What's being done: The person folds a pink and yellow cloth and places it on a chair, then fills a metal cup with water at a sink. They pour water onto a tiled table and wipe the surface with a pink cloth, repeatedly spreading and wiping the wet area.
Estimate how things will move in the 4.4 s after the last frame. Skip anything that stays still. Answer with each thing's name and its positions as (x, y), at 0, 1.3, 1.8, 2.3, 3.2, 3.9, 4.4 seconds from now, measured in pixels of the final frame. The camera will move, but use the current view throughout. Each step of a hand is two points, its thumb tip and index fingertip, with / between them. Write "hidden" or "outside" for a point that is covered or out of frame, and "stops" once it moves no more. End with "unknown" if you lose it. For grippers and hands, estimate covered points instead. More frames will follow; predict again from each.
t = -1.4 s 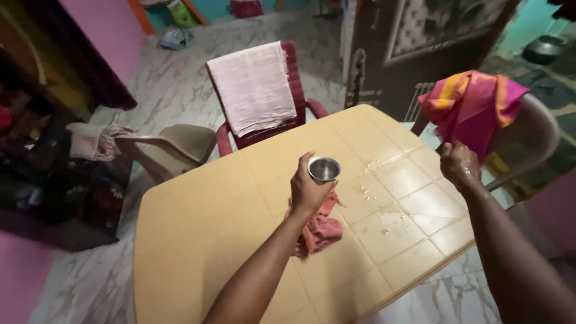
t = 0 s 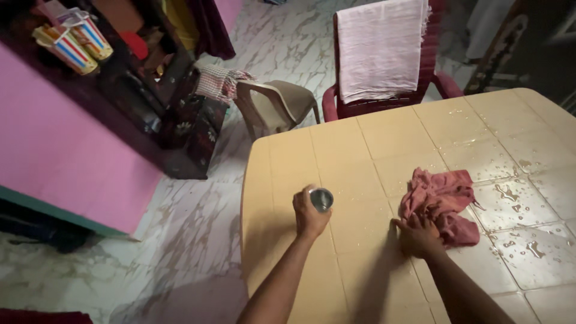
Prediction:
small steel cup: (320, 200) (308, 204) stops
pink wiping cloth: (439, 205) (439, 205) (440, 202) (522, 156) (555, 144) (474, 144) (498, 127)
left hand: (329, 208)/(314, 186) (379, 220)/(374, 200) (410, 219)/(401, 210) (441, 142)/(432, 148) (473, 132)/(464, 131) (434, 133)/(422, 125) (438, 128)/(423, 116)
right hand: (401, 241)/(394, 217) (397, 243)/(390, 219) (432, 218)/(426, 209) outside outside (455, 134)/(469, 120) (495, 99)/(506, 89)

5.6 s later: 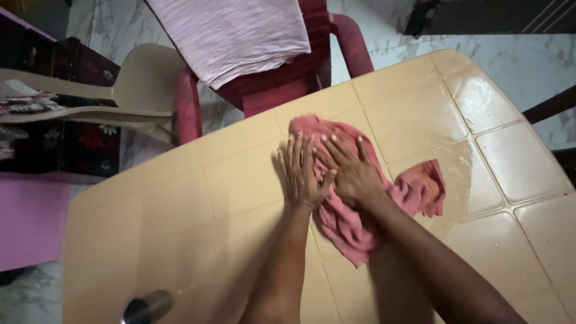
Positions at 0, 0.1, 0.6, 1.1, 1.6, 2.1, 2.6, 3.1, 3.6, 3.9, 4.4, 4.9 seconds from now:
pink wiping cloth: (358, 193) (358, 177) (406, 118) (443, 157) (419, 248) (322, 310) (386, 250) (403, 199) (309, 136) (306, 163) (309, 169) (339, 124)
left hand: (334, 168)/(311, 136) (336, 170)/(312, 136) (336, 167)/(312, 134) (335, 165)/(315, 136) (348, 241)/(331, 203) (313, 315)/(303, 288) (286, 230)/(273, 215) (299, 210)/(281, 188) (285, 199)/(280, 177) (286, 213)/(260, 185) (301, 209)/(275, 178) (299, 214)/(282, 180)
right hand: (325, 176)/(318, 148) (321, 150)/(316, 125) (409, 70)/(424, 50) (476, 131)/(505, 107) (429, 241)/(461, 219) (329, 299)/(329, 278) (383, 202)/(403, 175) (371, 171)/(390, 141) (256, 139)/(258, 109) (267, 176)/(261, 146) (266, 185)/(255, 152) (305, 113)/(318, 82)

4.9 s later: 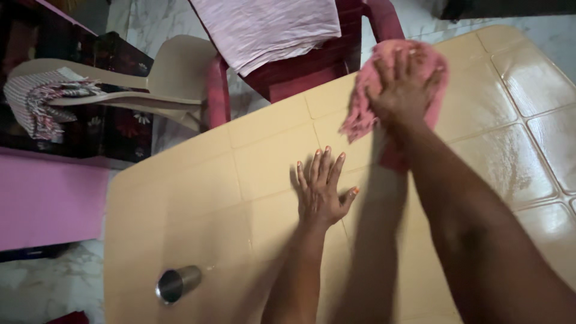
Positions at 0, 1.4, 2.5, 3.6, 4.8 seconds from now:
pink wiping cloth: (399, 97) outside (467, 225) (420, 266) outside
left hand: (357, 187)/(341, 153) (366, 301)/(349, 272) (383, 301)/(360, 261) outside/(340, 275) outside
right hand: (363, 87)/(377, 54) outside (413, 198)/(430, 161) (371, 251)/(375, 214) outside/(498, 314)

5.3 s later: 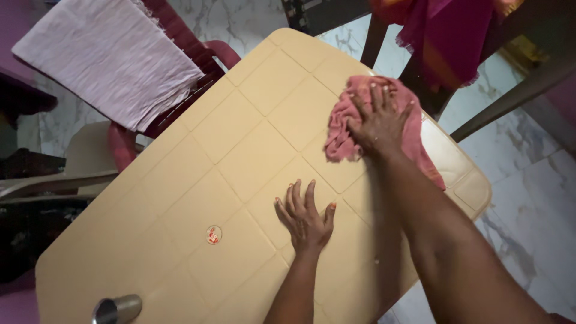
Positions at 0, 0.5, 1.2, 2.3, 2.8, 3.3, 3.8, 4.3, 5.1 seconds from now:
pink wiping cloth: (380, 126) (426, 153) (385, 291) outside (225, 227) (240, 168) (228, 91) (137, 145) (196, 221)
left hand: (334, 203)/(311, 182) (339, 207)/(319, 188) outside/(328, 296) outside (140, 273)/(122, 258) (166, 218)/(135, 185) (164, 214)/(131, 179) (165, 213)/(134, 182) (161, 231)/(151, 225)
right hand: (347, 118)/(354, 94) (410, 141)/(427, 117) (359, 284)/(383, 262) outside (231, 174)/(245, 151) (221, 170)/(226, 143) (205, 95)/(212, 70) (124, 171)/(115, 151) (185, 247)/(176, 236)

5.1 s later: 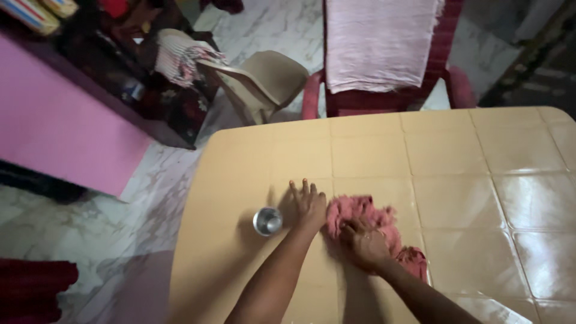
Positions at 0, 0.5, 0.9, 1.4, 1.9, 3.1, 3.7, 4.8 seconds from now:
small steel cup: (268, 221) (286, 213) (262, 170) (253, 149) (257, 150) (256, 154) (258, 216) outside
pink wiping cloth: (371, 232) (354, 203) (346, 186) (296, 134) (261, 159) (277, 149) (321, 271) outside
left hand: (326, 210)/(319, 197) (279, 222)/(282, 201) (262, 177)/(251, 149) (248, 154)/(238, 130) (256, 157)/(244, 132) (254, 162)/(247, 135) (254, 232)/(248, 206) outside
right hand: (346, 245)/(341, 227) (362, 183)/(368, 167) (340, 185)/(350, 162) (294, 136)/(304, 115) (259, 170)/(263, 150) (273, 164)/(276, 142) (313, 261)/(323, 233) outside

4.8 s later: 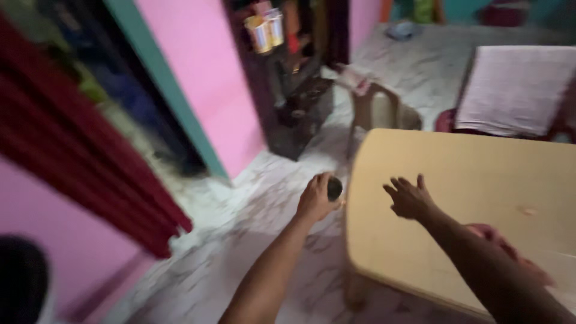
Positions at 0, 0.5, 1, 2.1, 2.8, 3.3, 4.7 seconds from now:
small steel cup: (333, 188) (189, 215) (19, 317) outside outside hidden hidden
left hand: (342, 203)/(331, 173) (208, 225)/(172, 197) (56, 317)/outside outside outside outside (310, 211)/(293, 173)
right hand: (393, 208)/(386, 185) (255, 206)/(240, 181) (125, 253)/(88, 236) outside outside outside (370, 214)/(366, 177)

